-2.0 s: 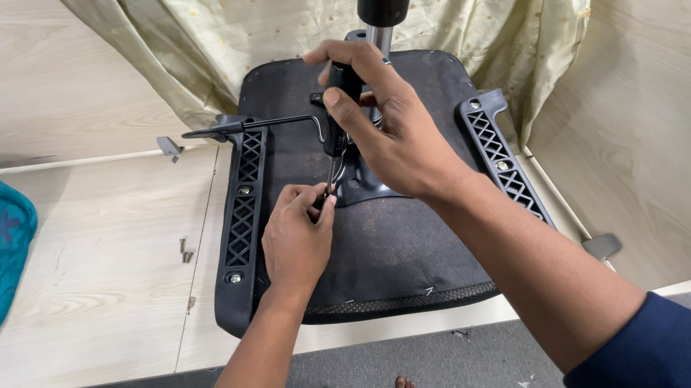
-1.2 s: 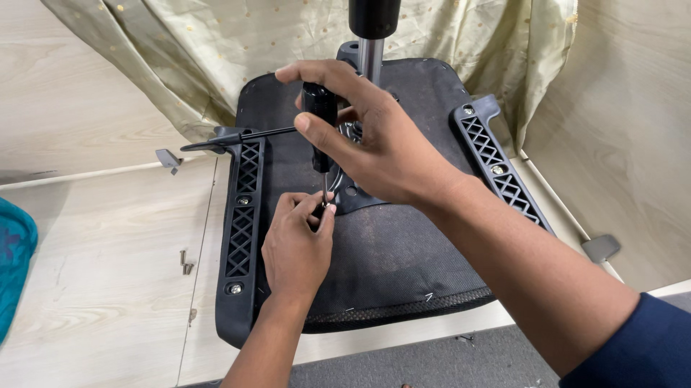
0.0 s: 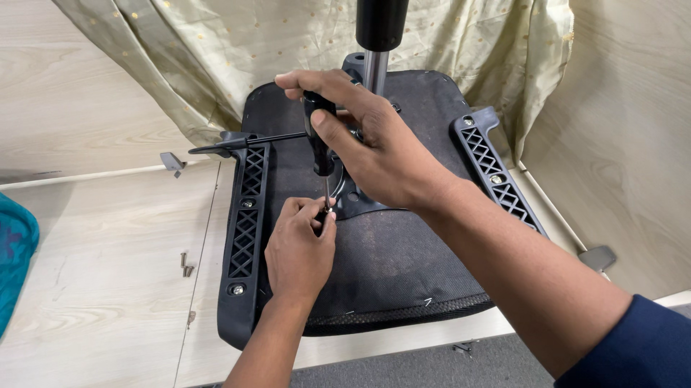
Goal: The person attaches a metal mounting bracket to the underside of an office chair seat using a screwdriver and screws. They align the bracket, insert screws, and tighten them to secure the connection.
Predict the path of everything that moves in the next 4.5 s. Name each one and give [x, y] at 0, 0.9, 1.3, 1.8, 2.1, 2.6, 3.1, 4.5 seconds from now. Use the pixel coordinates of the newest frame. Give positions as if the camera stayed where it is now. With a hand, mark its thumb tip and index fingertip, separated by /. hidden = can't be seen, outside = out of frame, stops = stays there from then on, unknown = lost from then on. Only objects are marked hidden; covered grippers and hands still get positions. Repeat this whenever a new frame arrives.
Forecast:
black-handled screwdriver: [322, 151] [332, 147] [331, 148] [319, 160] [330, 149] [337, 155] [331, 155] [309, 132]
left hand: [331, 219]/[329, 203] [331, 217]/[327, 202] [330, 219]/[327, 202] [331, 218]/[330, 203] [330, 217]/[326, 202] [334, 207]/[330, 204] [331, 211]/[329, 208] [337, 221]/[325, 236]
right hand: [316, 119]/[282, 79] [320, 124]/[304, 83] [326, 123]/[304, 87] [296, 135]/[279, 105] [317, 122]/[294, 85] [318, 123]/[307, 100] [314, 129]/[288, 88] [294, 130]/[268, 105]

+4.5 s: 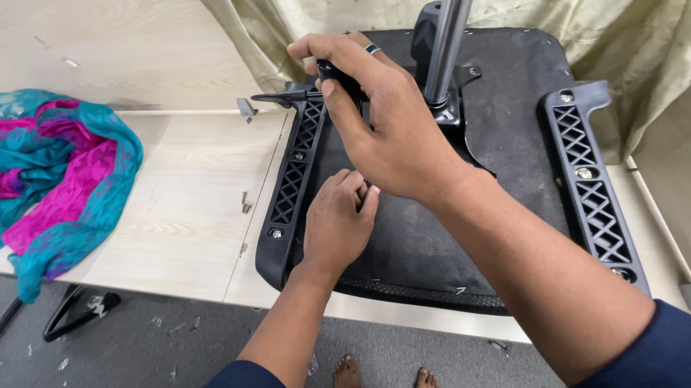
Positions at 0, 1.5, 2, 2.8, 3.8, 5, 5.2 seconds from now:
black-handled screwdriver: [341, 91] [332, 90] [352, 119] [376, 114] [381, 118] [371, 111] [366, 111]
left hand: [375, 190]/[360, 203] [377, 196]/[369, 197] [376, 194]/[369, 172] stops
right hand: [326, 88]/[298, 57] [315, 83]/[290, 62] [330, 78]/[314, 43] [375, 73]/[359, 30] [374, 89]/[364, 48] [356, 82]/[351, 45] [362, 75]/[340, 35]

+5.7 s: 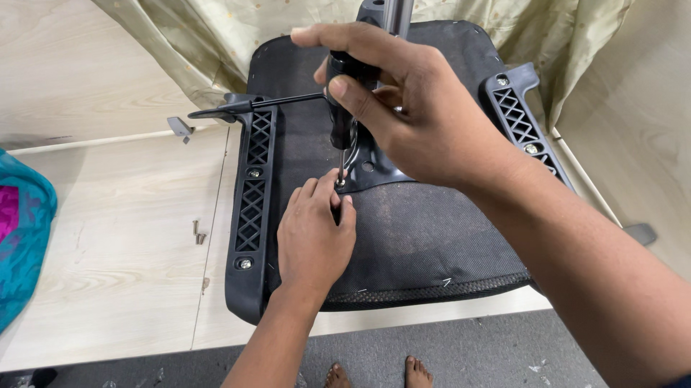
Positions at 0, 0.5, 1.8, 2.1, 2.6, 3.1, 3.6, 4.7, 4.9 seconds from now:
right hand: [329, 85]/[300, 36] [323, 103]/[308, 58] [335, 86]/[312, 34] [324, 102]/[315, 66] [333, 107]/[322, 61] [333, 91]/[302, 35] [343, 77]/[309, 22] [346, 87]/[313, 36] [339, 81]/[312, 45]

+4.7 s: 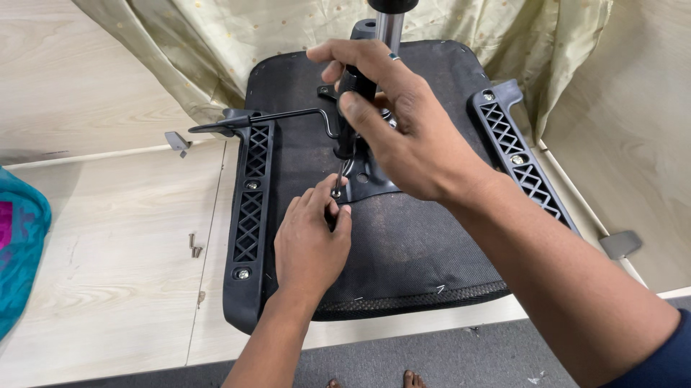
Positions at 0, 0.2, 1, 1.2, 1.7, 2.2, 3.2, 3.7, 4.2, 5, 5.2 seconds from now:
black-handled screwdriver: [348, 131] [349, 132] [350, 133] [346, 132] [342, 136] [341, 136] [354, 135] [372, 162] [321, 200] [235, 220] [229, 226]
left hand: [346, 211]/[336, 179] [346, 212]/[336, 179] [346, 211]/[334, 180] [346, 212]/[333, 181] [346, 210]/[334, 180] [346, 211]/[333, 181] [345, 215]/[333, 188] [329, 220]/[321, 195] [253, 210]/[258, 193] [198, 257]/[203, 249] [197, 259]/[196, 244]
right hand: [345, 100]/[315, 55] [338, 95]/[314, 62] [338, 99]/[313, 60] [351, 98]/[310, 43] [326, 109]/[303, 70] [326, 109]/[299, 39] [341, 103]/[337, 60] [362, 92]/[382, 65] [295, 137]/[305, 124] [183, 178]/[196, 161] [166, 186]/[180, 168]

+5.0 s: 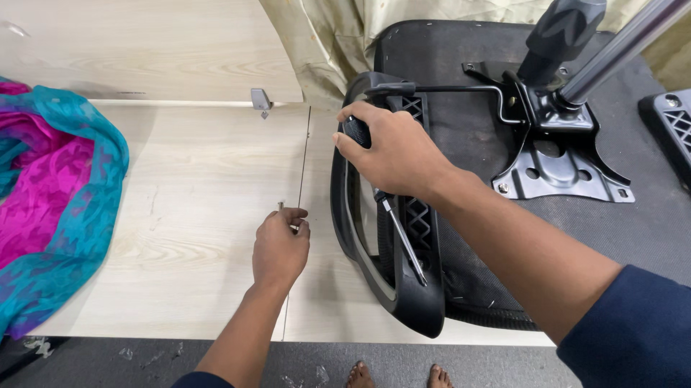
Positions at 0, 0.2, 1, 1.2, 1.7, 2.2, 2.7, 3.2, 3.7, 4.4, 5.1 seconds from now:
black-handled screwdriver: [381, 196] [377, 202] [379, 205] [379, 207] [388, 191] [459, 205] [557, 227] [647, 253] [668, 206] [636, 161] [612, 121]
small silver screw: [295, 228] [290, 221] [293, 218] [294, 217] [295, 215] [354, 173] [496, 164] [581, 185] [626, 145] [592, 110] [567, 74]
left hand: [303, 226]/[305, 218] [294, 226]/[292, 210] [288, 223]/[289, 219] [290, 226]/[290, 220] [301, 214]/[303, 208] [359, 183]/[351, 168] [499, 174]/[481, 139] [583, 192]/[576, 156] [561, 209]/[548, 172] [556, 195]/[519, 158] [558, 188]/[515, 164]
right hand: [340, 141]/[345, 123] [322, 147]/[327, 129] [325, 149]/[329, 139] [323, 151]/[326, 141] [340, 116]/[328, 102] [389, 165]/[382, 164] [510, 149]/[506, 169] [593, 184]/[574, 192] [643, 136]/[632, 145] [598, 105]/[600, 117] [575, 73]/[572, 80]

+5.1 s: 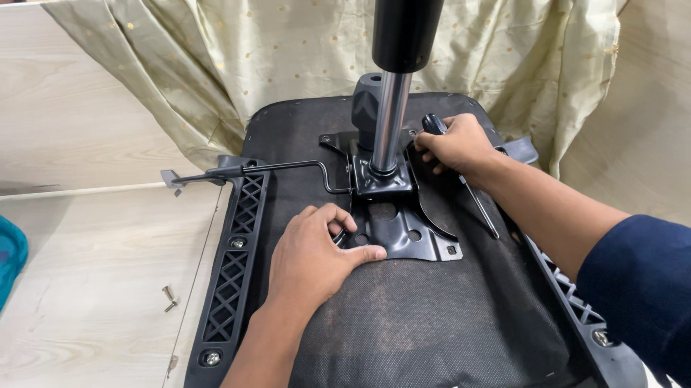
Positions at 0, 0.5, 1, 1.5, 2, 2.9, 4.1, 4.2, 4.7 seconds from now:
black-handled screwdriver: [461, 177] [457, 165] [458, 159] [456, 157] [454, 156] [453, 159] [485, 185] [483, 186] [476, 193]
small silver screw: [412, 140] [411, 133] [416, 133] [409, 128] [405, 129] hidden [424, 128] stops
left hand: [384, 257]/[348, 236] [361, 225]/[340, 242] [355, 221]/[335, 239] [354, 221]/[335, 241] [355, 221]/[335, 241] [355, 221]/[334, 241] [465, 285]/[410, 243] [467, 285]/[412, 243] [462, 289]/[410, 245]
right hand: [417, 139]/[420, 145] [416, 127]/[418, 133] [420, 125]/[421, 131] [413, 126]/[421, 132] [409, 128]/[424, 135] [396, 127]/[431, 147] [474, 139]/[480, 104] [475, 138]/[480, 108] [467, 155]/[487, 111]

